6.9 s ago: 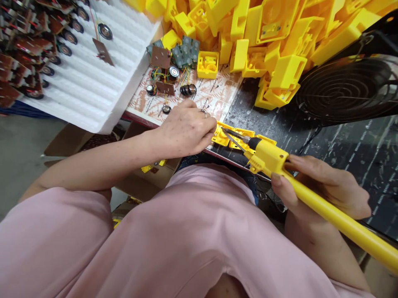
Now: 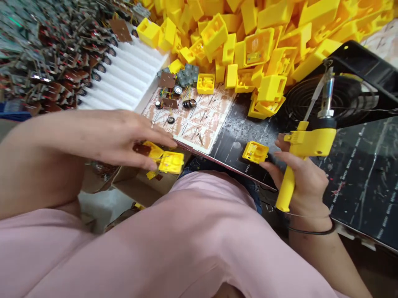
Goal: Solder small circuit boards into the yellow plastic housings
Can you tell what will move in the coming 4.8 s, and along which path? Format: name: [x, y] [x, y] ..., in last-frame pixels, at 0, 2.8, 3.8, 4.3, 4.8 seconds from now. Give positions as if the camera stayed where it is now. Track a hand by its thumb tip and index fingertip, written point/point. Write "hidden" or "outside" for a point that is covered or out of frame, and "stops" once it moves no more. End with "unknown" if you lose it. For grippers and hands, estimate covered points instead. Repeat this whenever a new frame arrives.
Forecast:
yellow soldering gun: [311, 142] [285, 169] [265, 168] [276, 157] [291, 136]
yellow plastic housing: [206, 84] [230, 139] stops
small wired circuit board: hidden hidden hidden [204, 133] [212, 126]
left hand: [189, 161]/[196, 142] [218, 135]/[216, 139] [220, 137]/[216, 139] [194, 114]/[195, 113] [204, 122]/[203, 124]
right hand: [260, 158]/[271, 151] [251, 188]/[259, 168] [267, 180]/[273, 187] [273, 168]/[293, 153] [254, 160]/[255, 147]

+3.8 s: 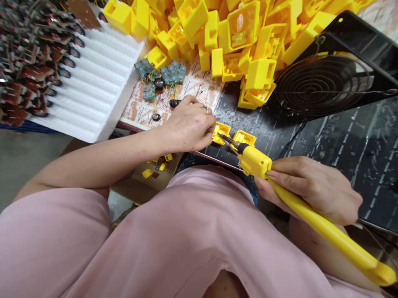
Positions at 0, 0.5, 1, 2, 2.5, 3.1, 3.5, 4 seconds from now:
yellow soldering gun: [255, 162] [265, 150] [279, 128] [228, 107] [234, 131] [241, 158] [258, 157] [296, 135]
yellow plastic housing: [220, 132] [216, 133] [216, 133] [210, 133] [209, 138] stops
small wired circuit board: hidden [193, 129] [200, 121] [207, 127] hidden hidden hidden hidden
left hand: [209, 132]/[206, 134] [180, 109]/[182, 108] [190, 118]/[191, 119] [202, 126]/[206, 128] [205, 122]/[208, 127] [203, 128]/[198, 133] stops
right hand: [257, 175]/[262, 182] [263, 162]/[281, 146] [242, 155]/[242, 142] [209, 135]/[205, 128] unknown

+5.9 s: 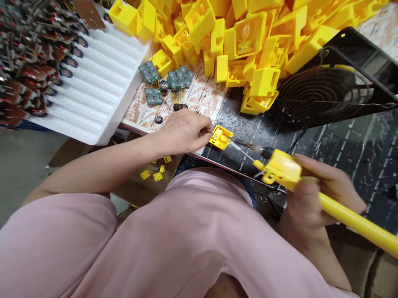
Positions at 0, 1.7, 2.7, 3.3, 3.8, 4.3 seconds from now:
yellow soldering gun: [283, 169] [262, 163] hidden [312, 149] [314, 83] [285, 89]
left hand: [206, 133]/[206, 134] [209, 128]/[209, 131] [211, 127]/[209, 130] [216, 148]/[230, 129] [256, 108]/[275, 83] [202, 141]/[215, 132]
right hand: [287, 180]/[297, 155] [257, 176]/[275, 165] unknown

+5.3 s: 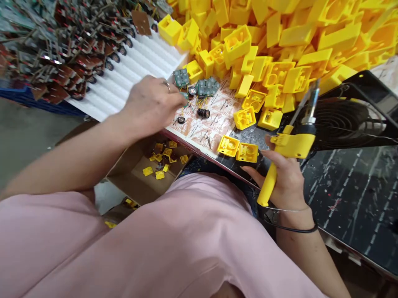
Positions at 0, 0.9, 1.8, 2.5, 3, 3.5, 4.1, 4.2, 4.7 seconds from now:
yellow soldering gun: [294, 145] [272, 125] [283, 140] [347, 193] [271, 179] [282, 178] [282, 176] [282, 176] [285, 184]
small wired circuit board: hidden [207, 109] [213, 146] hidden hidden hidden hidden hidden hidden
right hand: [243, 164]/[259, 148] [224, 149]/[237, 136] [238, 163]/[251, 146] outside/[382, 192] [263, 191]/[279, 195] [279, 191]/[283, 198] [276, 187]/[301, 174] [275, 188]/[301, 175] [287, 196]/[296, 183]

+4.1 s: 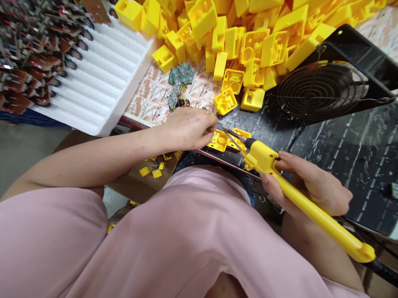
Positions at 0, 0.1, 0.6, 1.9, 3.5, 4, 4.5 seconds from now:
yellow soldering gun: [261, 157] [262, 157] [265, 165] [277, 165] hidden [290, 136] [275, 121]
left hand: [208, 132]/[207, 134] [208, 132]/[206, 133] [208, 132]/[205, 133] [212, 132]/[212, 137] [208, 136]/[202, 139] [215, 148]/[224, 132] [181, 146]/[191, 118]
right hand: [259, 169]/[277, 152] [258, 171]/[277, 153] [269, 177]/[274, 162] [272, 176]/[299, 169] unknown

